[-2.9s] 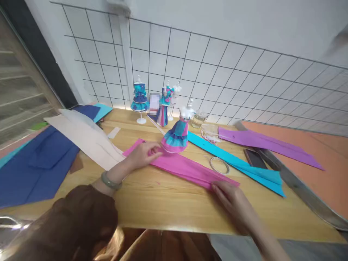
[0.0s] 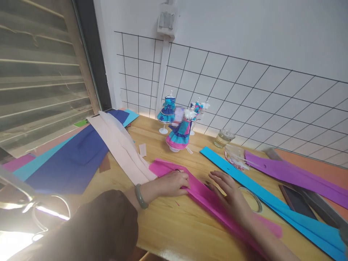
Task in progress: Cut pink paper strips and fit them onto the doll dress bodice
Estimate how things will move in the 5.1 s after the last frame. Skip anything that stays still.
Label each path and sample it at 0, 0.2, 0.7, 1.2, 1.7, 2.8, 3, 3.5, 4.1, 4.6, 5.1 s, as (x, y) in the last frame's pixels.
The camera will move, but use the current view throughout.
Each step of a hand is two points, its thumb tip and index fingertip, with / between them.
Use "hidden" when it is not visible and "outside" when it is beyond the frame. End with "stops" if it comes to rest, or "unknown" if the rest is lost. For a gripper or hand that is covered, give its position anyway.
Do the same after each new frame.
pink paper sheet: (200, 192) (202, 195) (199, 193) (209, 194) (210, 191) (210, 191) (210, 192) (211, 194) (210, 198) stops
left hand: (190, 193)/(188, 193) (189, 191)/(188, 192) (190, 189)/(190, 190) (172, 167)/(179, 166) (170, 156)/(171, 149) (172, 162)/(172, 156) (172, 165)/(173, 157) (170, 161)/(170, 159) (167, 159)/(168, 159) (167, 159)/(169, 159) (168, 154)/(170, 157)
right hand: (213, 187)/(207, 177) (222, 209)/(213, 196) (250, 233)/(240, 219) (252, 213)/(246, 218) (258, 211)/(257, 201) (271, 228)/(269, 206) (271, 229)/(269, 207) (274, 233)/(268, 227) (282, 238)/(274, 238) (281, 237)/(273, 235) (277, 234)/(274, 236)

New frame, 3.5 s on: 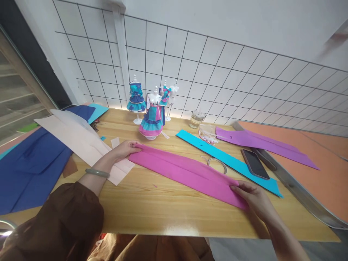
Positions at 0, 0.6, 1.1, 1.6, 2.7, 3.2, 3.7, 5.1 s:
left hand: (143, 150)/(144, 148) (140, 149)/(142, 149) (140, 149)/(143, 148) (139, 144)/(143, 146) (142, 149)/(145, 142) (142, 147)/(143, 144) (142, 143)/(144, 140) (138, 152)/(143, 144)
right hand: (231, 187)/(229, 184) (237, 189)/(233, 191) (236, 189)/(232, 189) (234, 188)/(233, 189) (230, 190)/(227, 182) (230, 188)/(226, 185) (229, 186)/(226, 186) (230, 188)/(228, 187)

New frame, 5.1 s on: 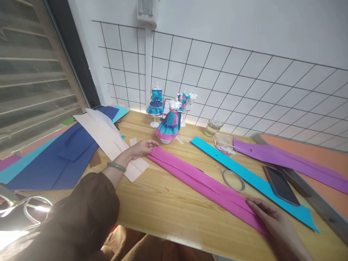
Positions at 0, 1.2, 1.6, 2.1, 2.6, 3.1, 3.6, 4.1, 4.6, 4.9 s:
pink paper sheet: (198, 181) (198, 182) (197, 182) (197, 180) (196, 179) (199, 181) (198, 181) (184, 173) (179, 176) (180, 178)
left hand: (154, 153)/(159, 146) (158, 155)/(162, 145) (158, 153)/(161, 148) (158, 148)/(160, 146) (158, 147)/(160, 144) (157, 147)/(159, 146) (159, 148)/(159, 145) (149, 137)/(148, 131) (142, 136)/(143, 130) (145, 139)/(147, 133)
right hand: (249, 206)/(246, 205) (249, 206)/(243, 202) (249, 205)/(244, 203) (248, 207)/(244, 200) (250, 206)/(246, 205) (252, 204)/(250, 206) (252, 204)/(248, 207) (228, 201)/(228, 208) (212, 199)/(214, 209) (213, 203)/(213, 209)

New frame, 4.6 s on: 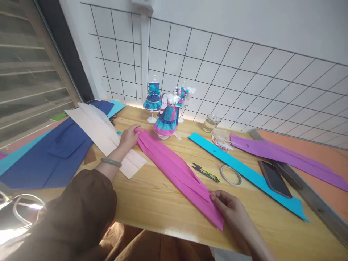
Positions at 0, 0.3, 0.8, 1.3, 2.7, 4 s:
left hand: (138, 132)/(140, 126) (142, 135)/(144, 129) (149, 138)/(148, 136) (166, 154)/(153, 147) (168, 157)/(161, 142) (173, 165)/(173, 153)
right hand: (210, 194)/(212, 203) (210, 198)/(210, 203) (212, 200)/(210, 204) (212, 200)/(210, 205) (192, 224)/(200, 198) (194, 226)/(199, 201)

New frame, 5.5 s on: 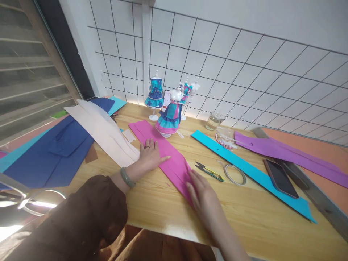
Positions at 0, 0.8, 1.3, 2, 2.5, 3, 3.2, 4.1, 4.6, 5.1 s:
yellow and black thread snips: (209, 171) (214, 187) (204, 190) (199, 184) (198, 184) (198, 184) (198, 184) (195, 182) (195, 181) (194, 179)
left hand: (170, 156)/(156, 142) (182, 179)/(185, 178) (182, 174)/(183, 177) (182, 175)/(180, 178) stops
right hand: (188, 184)/(188, 172) (218, 192)/(214, 184) (209, 197)/(205, 189) (201, 189)/(200, 183) (201, 190)/(200, 183) (200, 190)/(199, 185) (200, 191)/(199, 186) (197, 187)/(196, 182) (197, 186)/(196, 181) (195, 184)/(194, 179)

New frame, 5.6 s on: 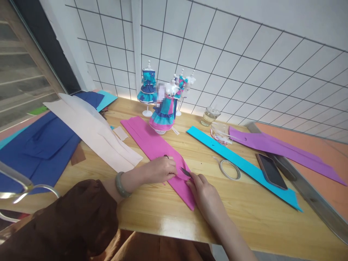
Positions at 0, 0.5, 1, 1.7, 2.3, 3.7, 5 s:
yellow and black thread snips: (188, 174) (187, 173) (187, 173) (184, 170) (183, 169) (181, 167) (177, 163)
left hand: (176, 173)/(174, 177) (176, 174)/(175, 177) (176, 173)/(174, 177) (176, 174)/(174, 177) (176, 174)/(173, 178) (166, 165)/(165, 169) (166, 166)/(166, 170)
right hand: (190, 181)/(188, 174) (190, 181)/(187, 172) (190, 181)/(187, 173) (191, 180)/(186, 170) (191, 180)/(185, 168) (191, 178)/(184, 166) (187, 176)/(179, 162)

